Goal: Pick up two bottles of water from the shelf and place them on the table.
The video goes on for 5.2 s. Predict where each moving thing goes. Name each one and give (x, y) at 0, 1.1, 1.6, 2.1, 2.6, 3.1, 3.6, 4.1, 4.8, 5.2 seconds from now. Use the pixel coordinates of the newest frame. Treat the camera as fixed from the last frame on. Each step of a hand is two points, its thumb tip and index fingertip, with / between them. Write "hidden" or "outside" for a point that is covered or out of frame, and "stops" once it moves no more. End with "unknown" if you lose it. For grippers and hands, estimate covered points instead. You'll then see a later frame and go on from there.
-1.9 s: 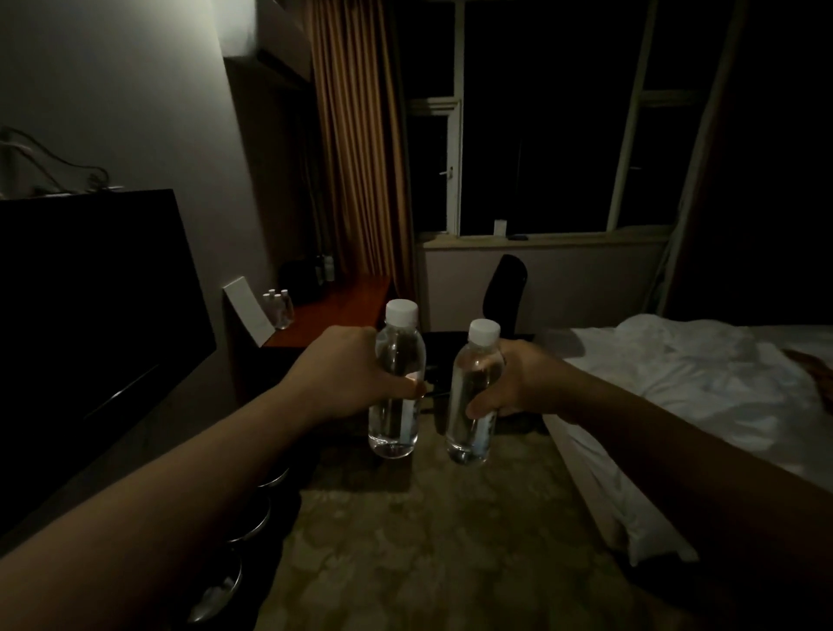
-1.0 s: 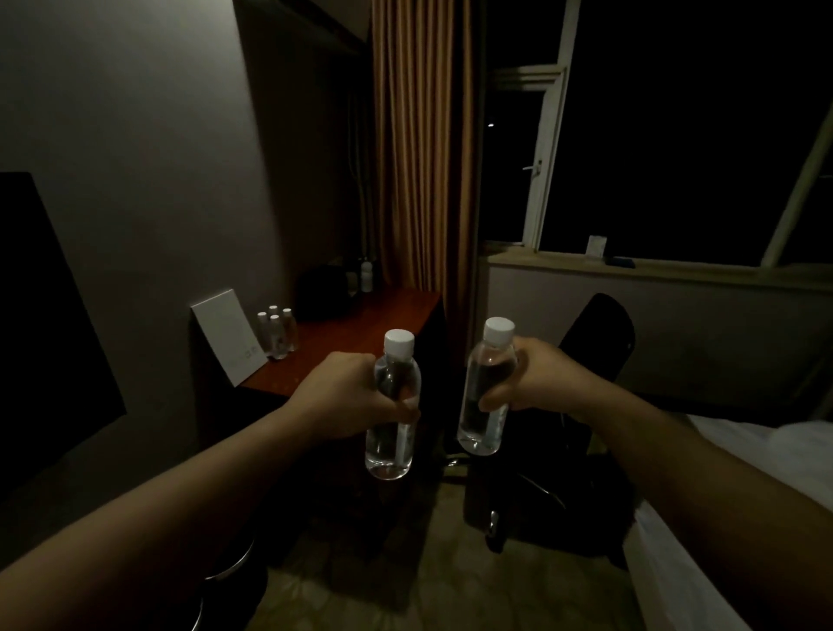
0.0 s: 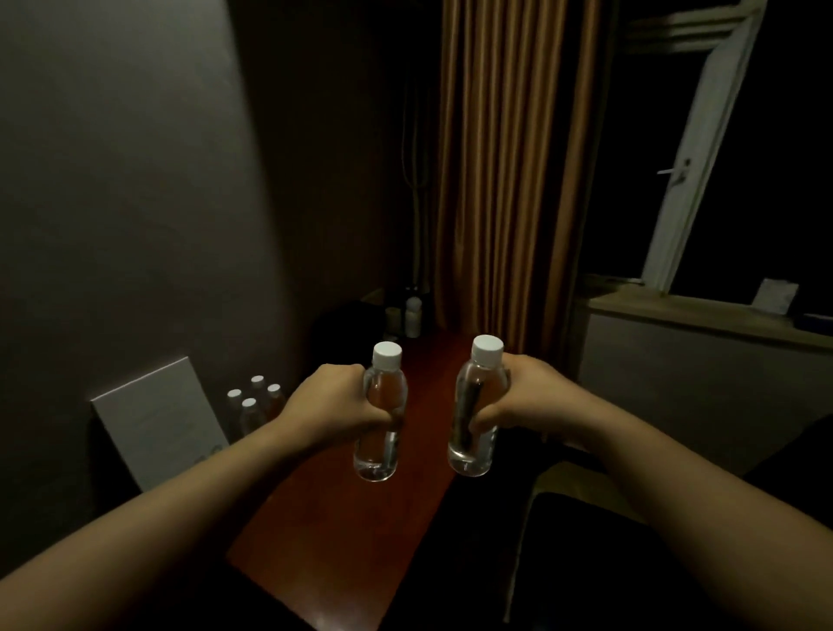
clear water bottle with white cap: (380, 415) (309, 322) (291, 326) (287, 351) (291, 377) (289, 385) (289, 371) hidden hidden hidden
clear water bottle with white cap: (478, 409) (355, 312) (323, 322) (306, 349) (306, 376) (302, 384) (305, 362) hidden hidden hidden
left hand: (398, 420)/(376, 405) (323, 322)/(299, 318) (304, 324)/(279, 309) (298, 349)/(281, 346) (301, 376)/(287, 373) (293, 384)/(278, 380) (289, 367)/(268, 359) (277, 384)/(245, 375) outside unknown
right hand: (475, 426)/(464, 380) (354, 321)/(347, 298) (324, 330)/(315, 313) (307, 357)/(296, 343) (311, 382)/(298, 371) (308, 391)/(293, 379) (310, 364)/(293, 347) (292, 370)/(262, 352) outside unknown

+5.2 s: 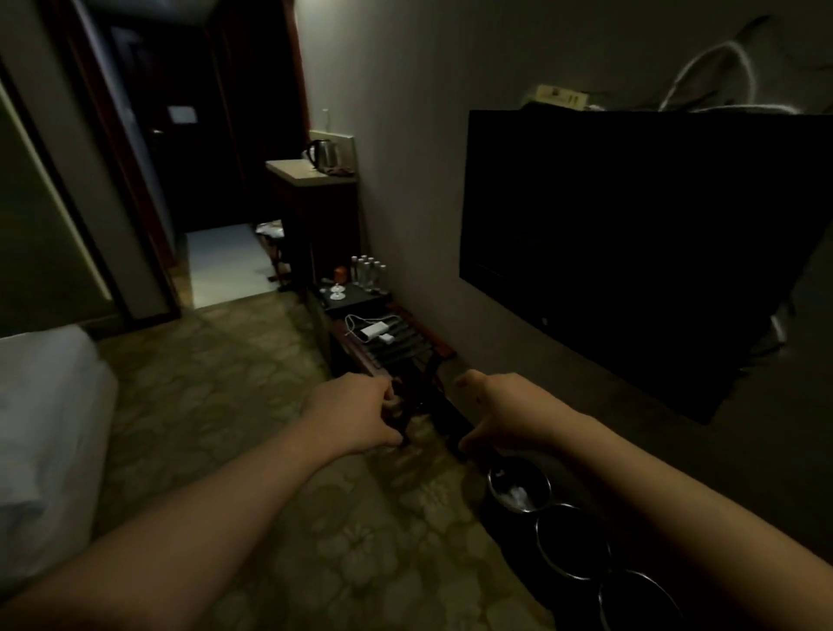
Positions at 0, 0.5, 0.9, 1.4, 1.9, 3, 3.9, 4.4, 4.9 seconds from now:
clear water bottle with white cap: hidden hidden hidden (355, 262) (355, 262) hidden (359, 268) (358, 268) (354, 235)
clear water bottle with white cap: hidden hidden hidden (371, 276) (371, 276) (371, 276) (371, 276) (371, 277) (366, 243)
left hand: (408, 440)/(394, 396) (340, 304)/(326, 285) (314, 272)/(306, 258) (299, 218)/(294, 210) (324, 204)/(322, 195) (345, 215)/(349, 212) (359, 269)/(360, 267) (359, 270)/(360, 268) (353, 238)/(355, 236)
right hand: (459, 445)/(455, 379) (378, 305)/(374, 277) (344, 272)/(343, 251) (324, 227)/(329, 215) (338, 208)/(342, 198) (344, 219)/(357, 217) (367, 274)/(375, 273) (367, 273)/(376, 274) (360, 241)/(370, 239)

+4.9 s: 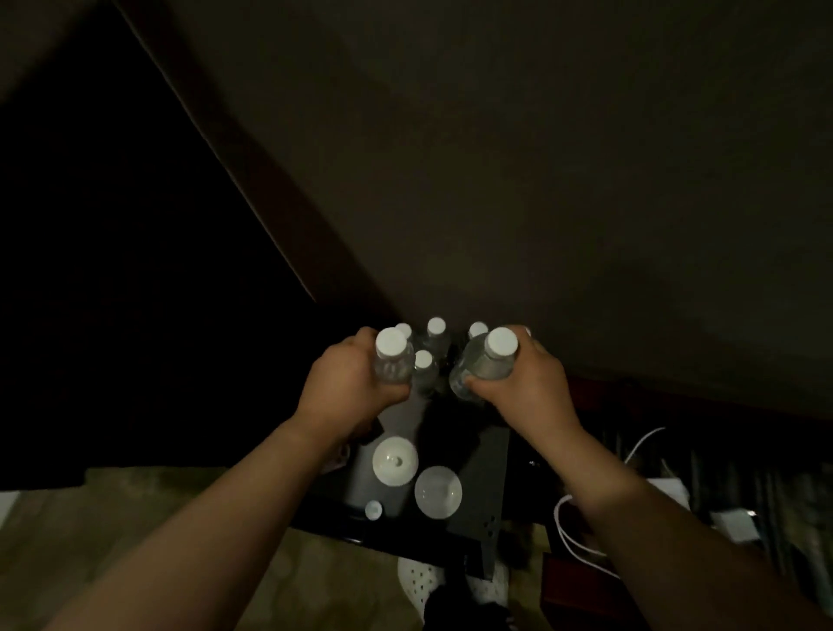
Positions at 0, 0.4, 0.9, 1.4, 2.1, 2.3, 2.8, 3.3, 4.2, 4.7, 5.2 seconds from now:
clear water bottle with white cap: (393, 364) (584, 343) hidden hidden hidden hidden hidden hidden hidden hidden hidden
clear water bottle with white cap: (483, 364) outside hidden hidden hidden hidden hidden hidden hidden hidden hidden
left hand: (410, 383)/(382, 354) (638, 421)/(593, 302) unknown
right hand: (465, 380)/(492, 340) (771, 406)/outside unknown

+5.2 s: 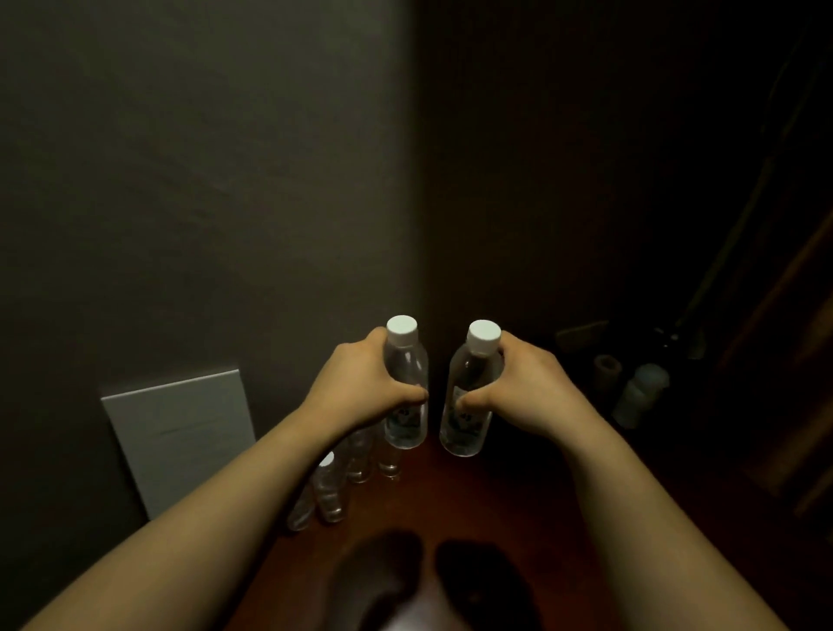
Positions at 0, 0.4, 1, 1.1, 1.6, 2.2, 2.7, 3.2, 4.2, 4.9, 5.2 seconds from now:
clear water bottle with white cap: (405, 385) (418, 388) (423, 415) (423, 418) (415, 429) (407, 429) (407, 429) hidden hidden hidden hidden
clear water bottle with white cap: (471, 390) (459, 376) (452, 397) (451, 400) (445, 408) (414, 456) (347, 562) hidden hidden hidden hidden
left hand: (429, 393)/(405, 344) (443, 382)/(418, 360) (432, 418)/(418, 390) (432, 422)/(417, 392) (423, 426)/(409, 402) (392, 416)/(372, 382) outside unknown
right hand: (451, 404)/(468, 344) (448, 396)/(455, 372) (439, 419)/(443, 405) (441, 420)/(443, 408) (432, 433)/(436, 408) (416, 435)/(419, 394) outside unknown

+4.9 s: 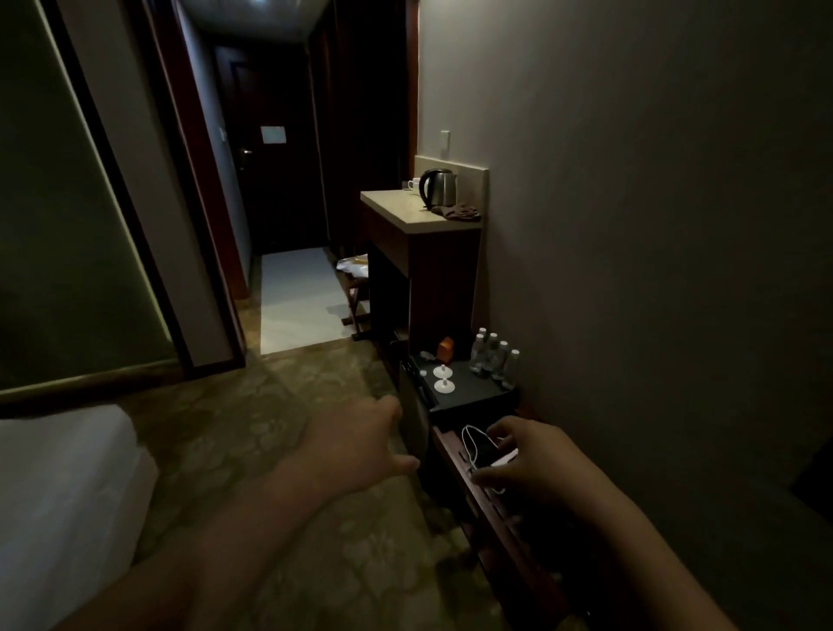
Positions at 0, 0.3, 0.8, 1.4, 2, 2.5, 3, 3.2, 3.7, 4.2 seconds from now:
clear water bottle with white cap: (476, 354) (476, 354) (476, 354) (476, 354) (476, 354) (476, 354) (479, 353) (479, 352) (486, 315) (508, 255)
clear water bottle with white cap: (510, 370) (510, 370) (510, 370) (510, 370) (510, 370) (510, 370) (515, 372) (515, 371) (514, 329) (529, 266)
left hand: (422, 460)/(402, 413) (431, 382)/(417, 357) (460, 296)/(452, 279) (465, 273)/(463, 262) (476, 291)/(477, 286) (474, 340)/(477, 333) (481, 354)/(480, 347) (481, 353)/(479, 347) (484, 317)/(485, 311) (506, 256)/(518, 250)
right hand: (471, 479)/(481, 431) (463, 395)/(478, 370) (479, 305)/(490, 295) (491, 293)/(510, 286) (494, 310)/(513, 310) (503, 355)/(518, 357) (503, 370)/(521, 371) (504, 369)/(522, 370) (505, 327)/(526, 326) (522, 272)/(541, 255)

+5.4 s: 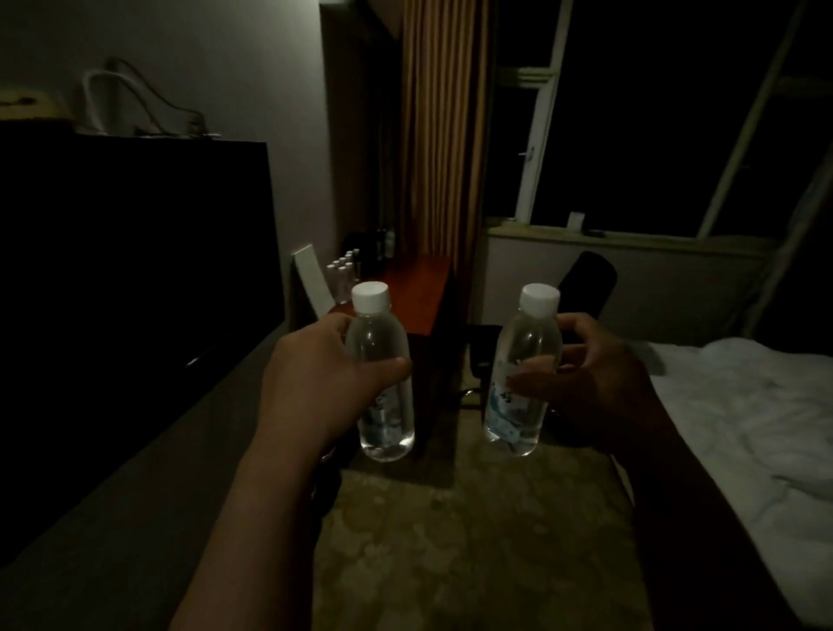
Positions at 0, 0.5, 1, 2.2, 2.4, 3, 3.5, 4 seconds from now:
clear water bottle with white cap: (380, 373) (414, 279) (450, 246) (393, 222) (382, 226) (360, 250) (354, 265) (351, 271)
clear water bottle with white cap: (523, 372) (476, 280) (493, 245) (417, 218) (404, 219) (374, 247) (360, 265) (357, 269)
left hand: (410, 368)/(379, 336) (429, 273)/(417, 256) (461, 242)/(449, 231) (401, 219)/(388, 216) (389, 223)/(375, 221) (364, 249)/(354, 250) (357, 263)/(352, 265) (355, 269)/(347, 271)
right hand: (508, 381)/(538, 326) (465, 282)/(486, 257) (487, 249)/(498, 229) (416, 221)/(417, 208) (403, 222)/(401, 208) (377, 250)/(369, 242) (360, 265)/(354, 262) (357, 269)/(351, 267)

